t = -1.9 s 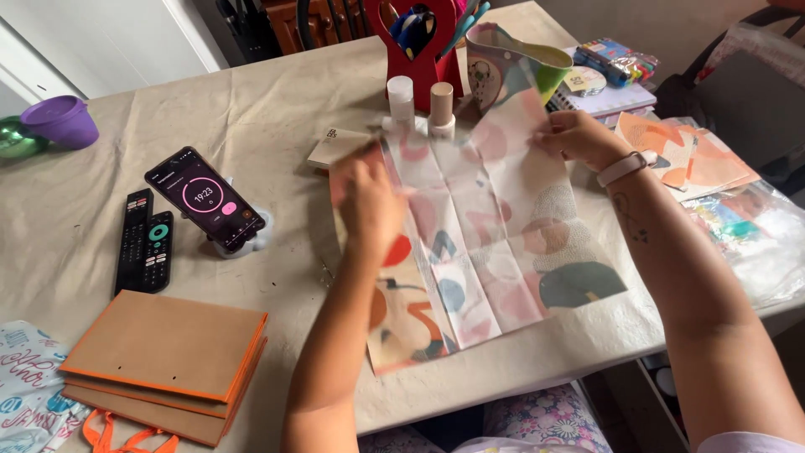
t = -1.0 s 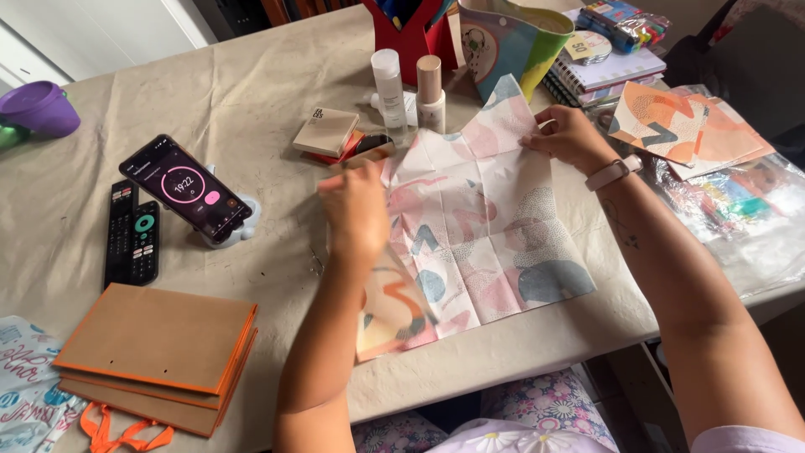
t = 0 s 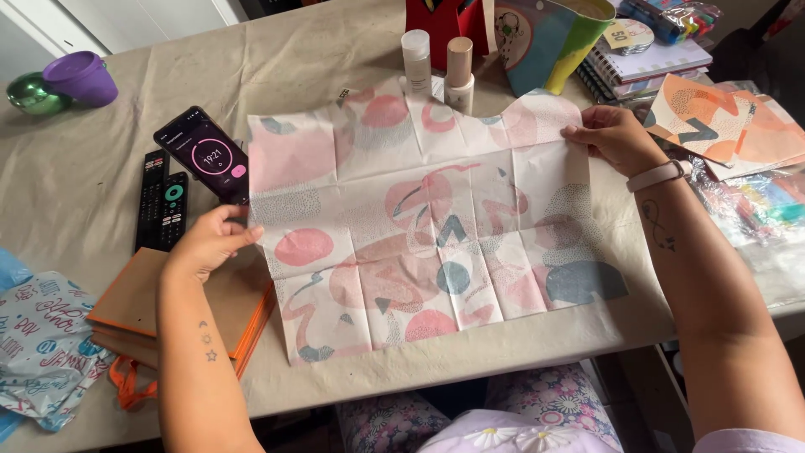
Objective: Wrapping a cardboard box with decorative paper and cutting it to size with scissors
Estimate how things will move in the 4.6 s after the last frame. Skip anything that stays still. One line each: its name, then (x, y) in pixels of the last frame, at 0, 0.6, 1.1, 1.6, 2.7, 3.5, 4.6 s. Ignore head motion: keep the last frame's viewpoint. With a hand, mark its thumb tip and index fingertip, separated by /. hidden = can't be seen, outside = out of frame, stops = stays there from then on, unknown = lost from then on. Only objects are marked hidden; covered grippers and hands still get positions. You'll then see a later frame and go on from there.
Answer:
patterned wrapping paper sheet: (434, 226) (443, 235) (450, 240) (449, 247) (459, 248) stops
long brown cardboard box: hidden (477, 123) (608, 90) (662, 40) (462, 189) stops
cosmetic bottle with beige cap: (459, 78) (459, 78) (459, 78) (459, 78) (468, 75) (524, 48) (522, 47)
small round black jar: (406, 126) (406, 126) (406, 126) (406, 126) hidden hidden (374, 87)
left hand: (264, 232)/(252, 211) (382, 252)/(343, 191) (397, 276)/(366, 206) (407, 282)/(378, 210) (419, 131)/(411, 115) (437, 129)/(407, 118) (388, 124)/(365, 89)
right hand: (563, 128)/(570, 124) (569, 122)/(563, 129) (699, 64)/(699, 60) (779, 17)/(771, 9) (457, 113)/(476, 76) (506, 79)/(534, 56) (508, 83)/(534, 57)

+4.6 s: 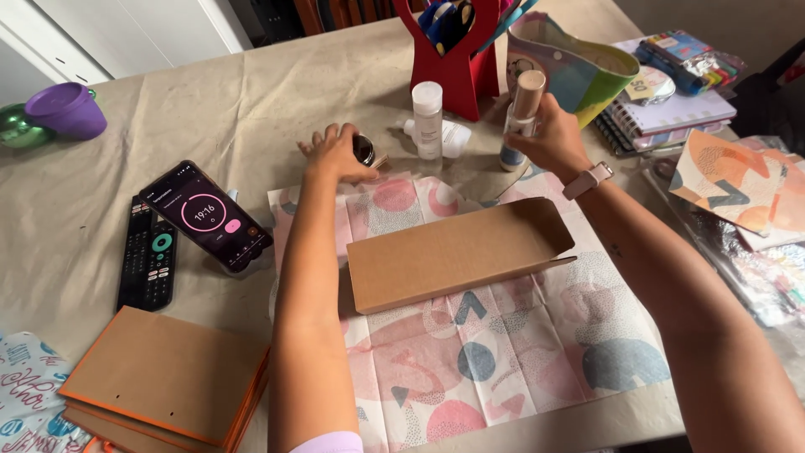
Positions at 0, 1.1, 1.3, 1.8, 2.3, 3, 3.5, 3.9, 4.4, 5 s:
patterned wrapping paper sheet: (463, 312) (463, 312) (463, 312) (463, 312) (463, 312) (448, 286) (451, 262) (459, 271) (462, 278) (462, 278)
long brown cardboard box: (459, 254) (459, 254) (459, 254) (459, 254) (459, 254) (447, 226) (440, 210) (455, 215) (480, 205) (476, 208)
cosmetic bottle with beige cap: (521, 121) (493, 104) (465, 101) (388, 99) (380, 97) stops
clear bottle with white cap: (428, 123) (428, 123) (428, 118) (352, 109) (346, 106) stops
small round black jar: (361, 150) (304, 144) stops
small white tube: (449, 137) (449, 137) (428, 130) (372, 111) (365, 115) stops
left hand: (378, 175)/(354, 136) (421, 151)/(385, 88) (437, 144)/(423, 121) (371, 124)/(346, 116) (349, 141)/(335, 133) (369, 294)/(347, 202) (365, 279)/(334, 201) (383, 275)/(352, 199) (405, 280)/(366, 190) (407, 270)/(375, 202)
right hand: (505, 138)/(532, 112) (484, 123)/(497, 97) (456, 122)/(466, 92) (389, 121)/(399, 92) (415, 140)/(421, 93) (528, 180)/(559, 160) (571, 130)/(561, 124) (577, 129)/(588, 122) (567, 171)/(569, 166) (564, 204)/(563, 180)

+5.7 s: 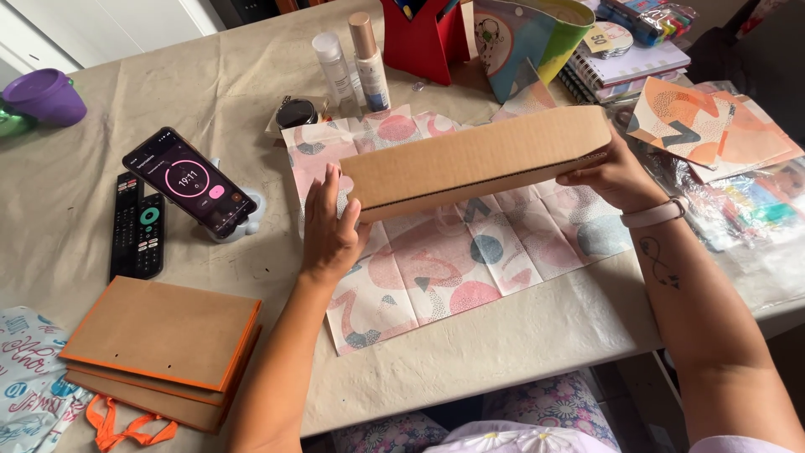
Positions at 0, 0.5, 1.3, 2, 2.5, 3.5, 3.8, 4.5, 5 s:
patterned wrapping paper sheet: (455, 229) (455, 229) (455, 229) (455, 229) (455, 229) (454, 241) (454, 246) (450, 276) (449, 278)
long brown cardboard box: (475, 161) (481, 163) (470, 181) (468, 189) (465, 190) (460, 223) stops
left hand: (368, 207)/(357, 202) (365, 213)/(366, 212) (398, 243)/(362, 180) (394, 254)/(363, 185) (400, 257)/(354, 175) (357, 307)/(367, 308) (313, 315)/(321, 297) (280, 332)/(291, 309) (297, 251)/(271, 229)
right hand: (561, 181)/(573, 120) (563, 183)/(578, 120) (557, 163)/(567, 178) (553, 176)/(564, 185) (553, 183)/(578, 125) (608, 231)/(599, 225) (627, 223)/(622, 219) (662, 225)/(632, 218) (519, 254)/(489, 189)

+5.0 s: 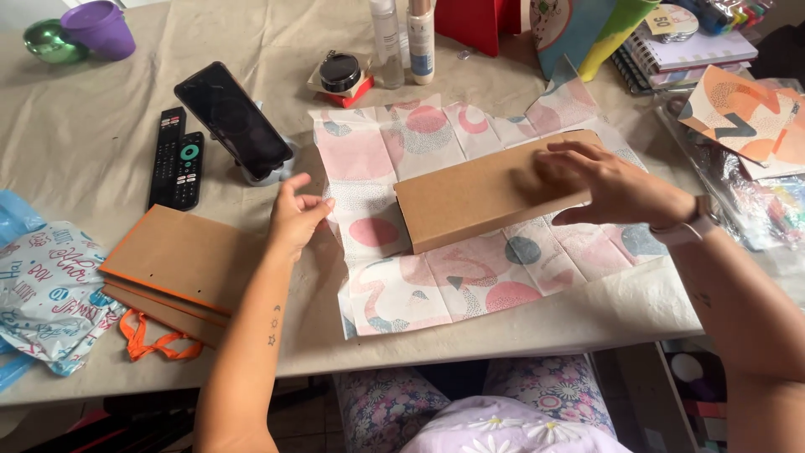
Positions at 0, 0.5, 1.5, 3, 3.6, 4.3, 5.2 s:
patterned wrapping paper sheet: (478, 245) (474, 238) (479, 214) (482, 199) (483, 194) (467, 177) (479, 192)
long brown cardboard box: (497, 191) (482, 193) (485, 170) stops
left hand: (331, 202)/(308, 178) (320, 200)/(326, 181) (338, 253)/(339, 262) (479, 239)/(462, 161) (473, 200)/(484, 179) (465, 207)/(467, 209) (461, 187)/(454, 184)
right hand: (557, 225)/(536, 155) (514, 224)/(493, 149) (661, 188)/(658, 181) (511, 213)/(505, 188) (465, 132)/(476, 103) (503, 117)/(514, 103) (598, 147)/(564, 123)

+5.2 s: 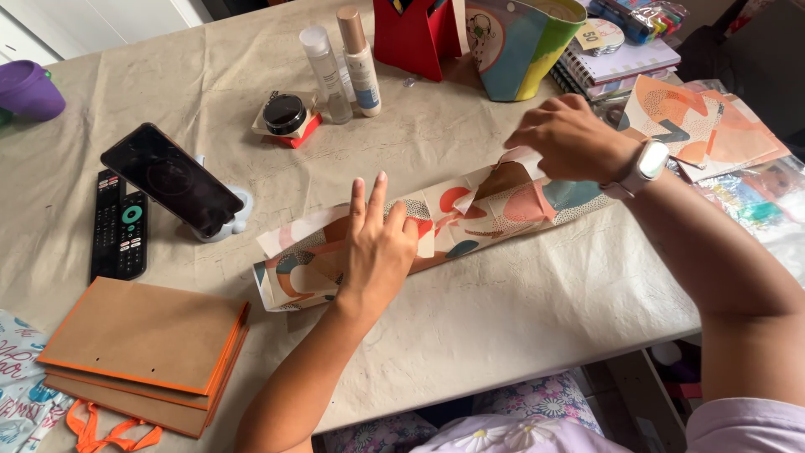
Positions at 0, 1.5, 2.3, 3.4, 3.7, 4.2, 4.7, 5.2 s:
patterned wrapping paper sheet: (434, 226) (431, 225) (442, 234) (436, 231) (441, 229) (438, 234) (421, 207) (422, 191)
left hand: (412, 228)/(405, 226) (410, 260)/(409, 262) (423, 285)/(429, 274) (255, 266)/(265, 270) (301, 249)/(297, 225) (386, 284)/(396, 248) (355, 230)/(368, 206) (355, 191)/(365, 180)
right hand: (543, 169)/(508, 148) (499, 214)/(503, 201) (488, 207)/(480, 188) (479, 210)/(470, 203) (481, 212)/(471, 202) (492, 203)/(482, 190) (608, 219)/(586, 159) (581, 188)/(575, 182)

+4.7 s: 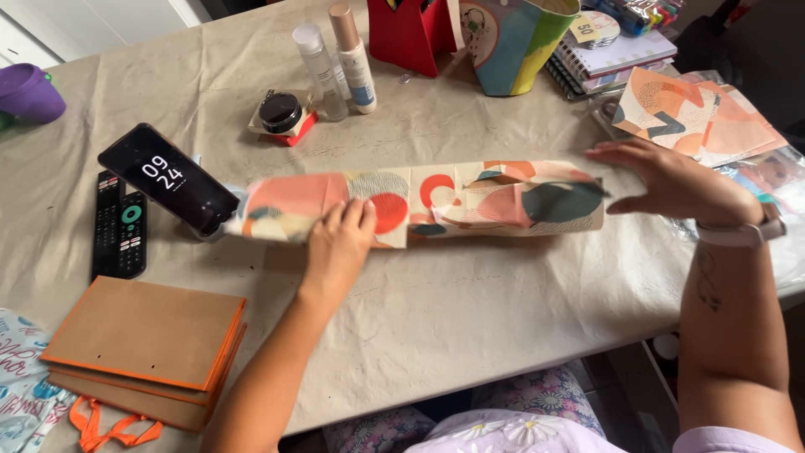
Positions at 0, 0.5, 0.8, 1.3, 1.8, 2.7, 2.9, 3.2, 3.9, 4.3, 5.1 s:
patterned wrapping paper sheet: (421, 204) (422, 188) (421, 185) (423, 190) (494, 198) (520, 185) (521, 186) (507, 184) (497, 183) (496, 191) (453, 213)
long brown cardboard box: hidden hidden hidden hidden hidden (551, 209) (543, 208) (525, 212) (508, 213) (500, 204) hidden
left hand: (355, 227)/(368, 203) (355, 189)/(364, 178) (355, 189)/(364, 179) (362, 193)/(367, 181) (431, 167)/(440, 157) (475, 134)/(475, 136) (474, 136)/(473, 140) (450, 151)/(463, 140) (439, 130)/(440, 130) (432, 138)/(422, 114) (440, 199)/(394, 144)
right hand: (610, 213)/(587, 153) (582, 182)/(575, 177) (610, 180)/(594, 182) (584, 181)/(567, 176) (648, 266)/(633, 254) (597, 250)/(598, 196) (578, 223)/(581, 182) (585, 196)/(567, 184) (545, 161)/(529, 150) (543, 159)/(528, 156) (486, 188)/(482, 165)

